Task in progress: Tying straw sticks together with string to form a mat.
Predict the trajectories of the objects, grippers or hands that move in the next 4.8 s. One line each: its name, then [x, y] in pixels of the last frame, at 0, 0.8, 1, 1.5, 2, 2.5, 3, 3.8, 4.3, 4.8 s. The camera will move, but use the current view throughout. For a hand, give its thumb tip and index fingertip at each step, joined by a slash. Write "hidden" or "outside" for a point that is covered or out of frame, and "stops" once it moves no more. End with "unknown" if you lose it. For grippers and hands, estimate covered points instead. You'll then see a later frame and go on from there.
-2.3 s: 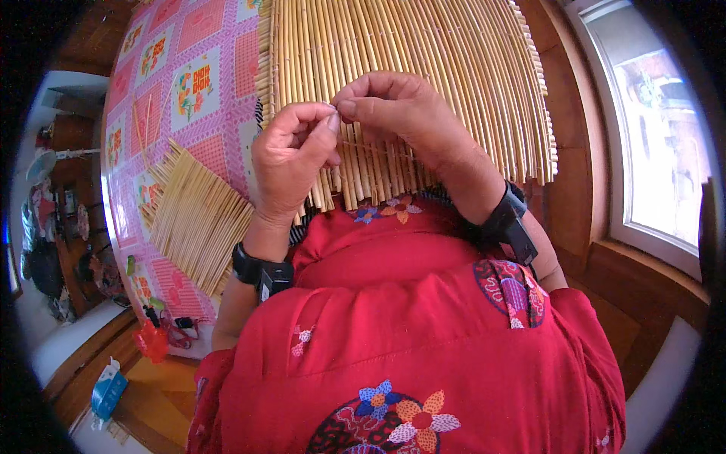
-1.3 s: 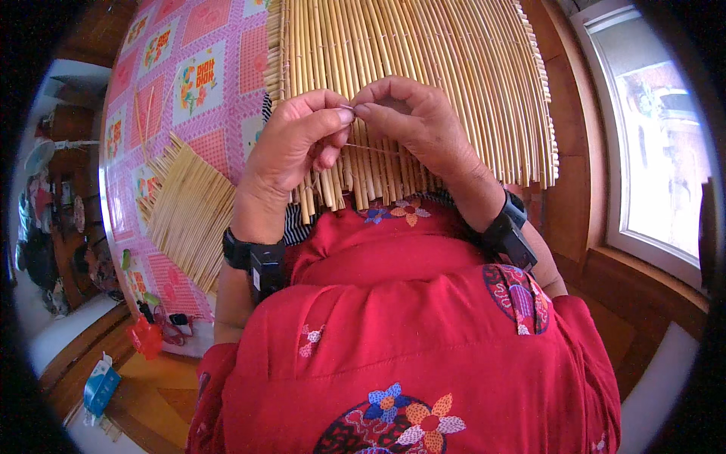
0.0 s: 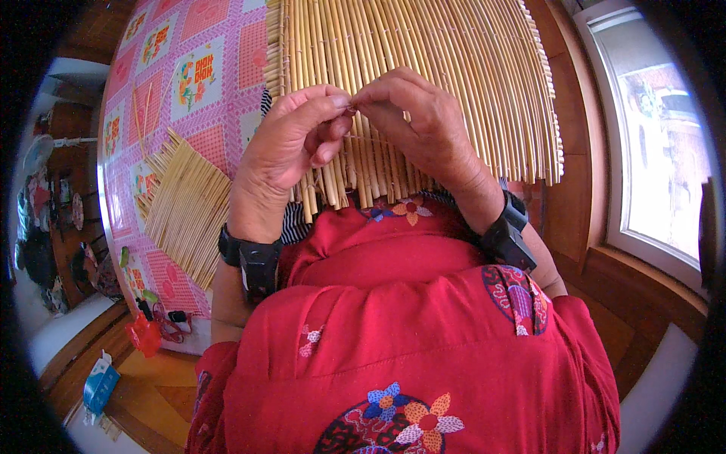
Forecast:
left hand: [338, 97]/[346, 108] [352, 107]/[352, 109] [352, 111]/[350, 110] [350, 116]/[348, 115] [345, 114]/[348, 115] [346, 118]/[347, 113] [354, 119]/[350, 116] [349, 120]/[347, 120] [340, 118]/[341, 116] [341, 112]/[351, 106]

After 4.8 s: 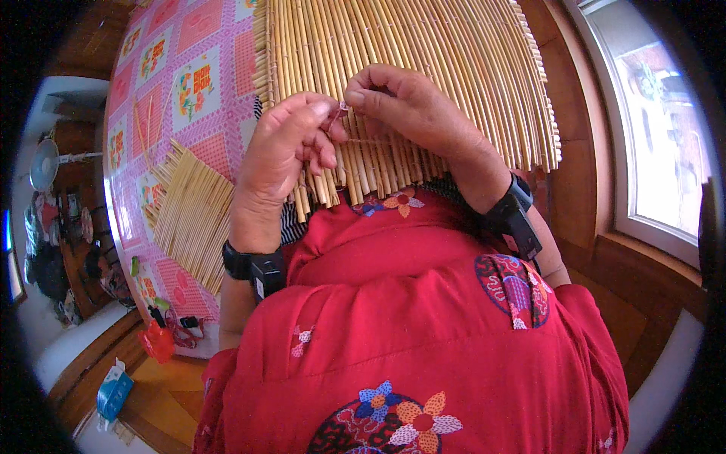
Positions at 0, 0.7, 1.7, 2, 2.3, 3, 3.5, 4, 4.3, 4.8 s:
left hand: [326, 112]/[336, 105] [322, 112]/[328, 114] [312, 101]/[327, 98] [329, 111]/[334, 113] [329, 111]/[333, 107] [325, 105]/[325, 102] [325, 109]/[327, 106] [325, 111]/[327, 110] [326, 114]/[328, 113] [333, 117]/[334, 117]
right hand: [350, 98]/[351, 103] [350, 94]/[351, 96] [352, 90]/[352, 98] [351, 90]/[352, 96] [351, 89]/[352, 97] [345, 100]/[349, 104] [344, 102]/[346, 102] [343, 111]/[348, 106] [346, 114]/[349, 111] [347, 116]/[347, 112]

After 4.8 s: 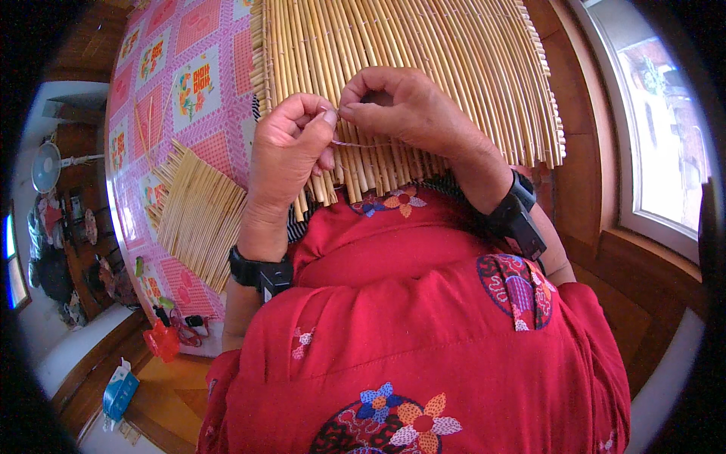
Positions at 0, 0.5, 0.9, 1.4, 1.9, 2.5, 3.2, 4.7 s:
large straw mat: [404, 62] [404, 62] [404, 62] [404, 62] [404, 62] [404, 62] [366, 22] outside
left hand: [333, 114]/[334, 114] [321, 107]/[323, 109] [313, 108]/[320, 107] [324, 109]/[325, 104] [322, 109]/[323, 106] [331, 109]/[333, 110] [280, 125]/[270, 116] [197, 45]/[209, 40]
right hand: [347, 113]/[347, 108] [346, 102]/[348, 103] [347, 100]/[349, 101] [347, 98]/[351, 102] [346, 102]/[348, 101] [350, 107]/[355, 102] [369, 95]/[372, 95] [465, 30]/[450, 18]

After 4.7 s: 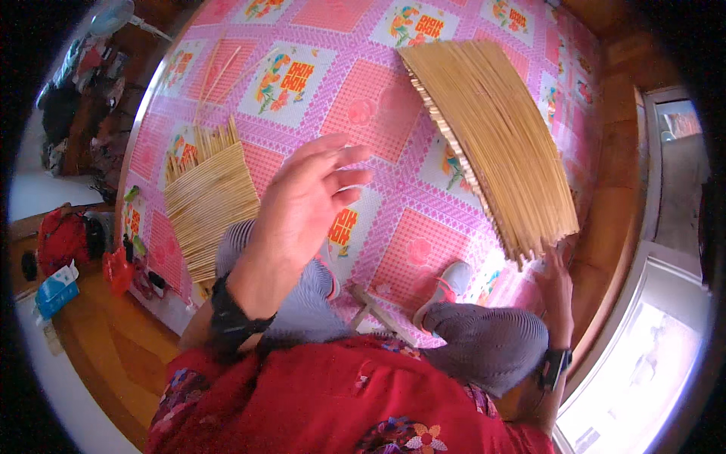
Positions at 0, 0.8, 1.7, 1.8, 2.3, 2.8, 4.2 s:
large straw mat: [499, 142] [418, 40] [418, 40] [418, 40] hidden hidden hidden
left hand: [330, 158]/[345, 147] [336, 205]/[347, 208] [72, 278]/[105, 269] [70, 263]/[101, 264] [79, 236]/[93, 234] [70, 229]/[78, 227] [145, 204]/[142, 206]
right hand: [543, 269]/[544, 249] [509, 307]/[515, 310] [269, 74]/[294, 90] [242, 14]/[263, 35] [62, 86]/[76, 87] [65, 145]/[74, 147] [113, 203]/[117, 205]

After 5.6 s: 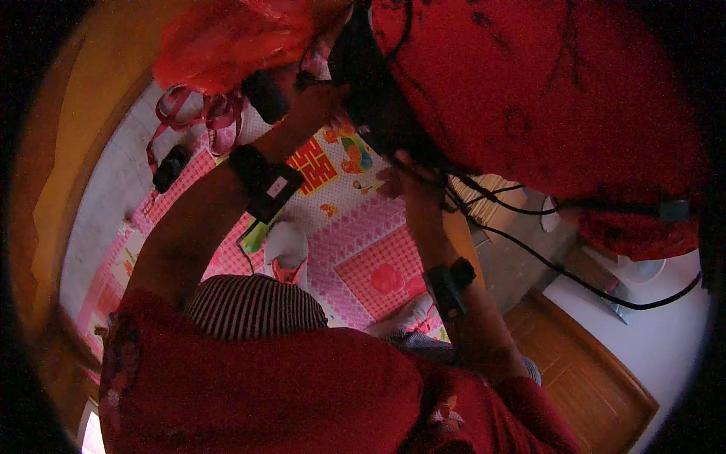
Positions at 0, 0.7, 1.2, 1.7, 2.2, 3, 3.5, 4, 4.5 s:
left hand: [353, 101]/[345, 112] [358, 135]/[353, 129] [320, 67]/[319, 59] [329, 92]/[333, 84] [342, 122]/[348, 115] [345, 107]/[343, 98] [343, 104]/[350, 95] [350, 89]/[353, 79] [359, 78]/[353, 44]
right hand: [398, 169]/[388, 165] [356, 169]/[355, 162] [360, 140]/[361, 146] [355, 140]/[356, 141] [418, 124]/[423, 114] [373, 104]/[373, 95] [360, 84]/[367, 66] [360, 88]/[376, 60] [370, 86]/[399, 61]

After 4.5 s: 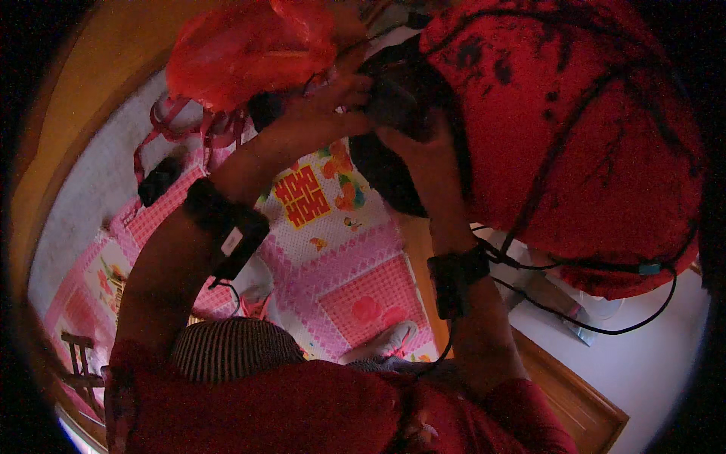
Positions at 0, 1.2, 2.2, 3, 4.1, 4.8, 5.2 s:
black power bank: [395, 102] [309, 106] [302, 102] [358, 150] hidden hidden hidden
left hand: [372, 126]/[366, 85] [282, 84]/[310, 83] [266, 71]/[308, 68] [340, 115]/[367, 116] [348, 105]/[340, 93] [351, 120]/[374, 91] [345, 128]/[369, 99]
right hand: [379, 134]/[407, 109] [341, 153]/[354, 142] [371, 173]/[364, 151] [343, 183]/[360, 133] [353, 118]/[374, 106] [384, 177]/[390, 142] [376, 179]/[381, 150]

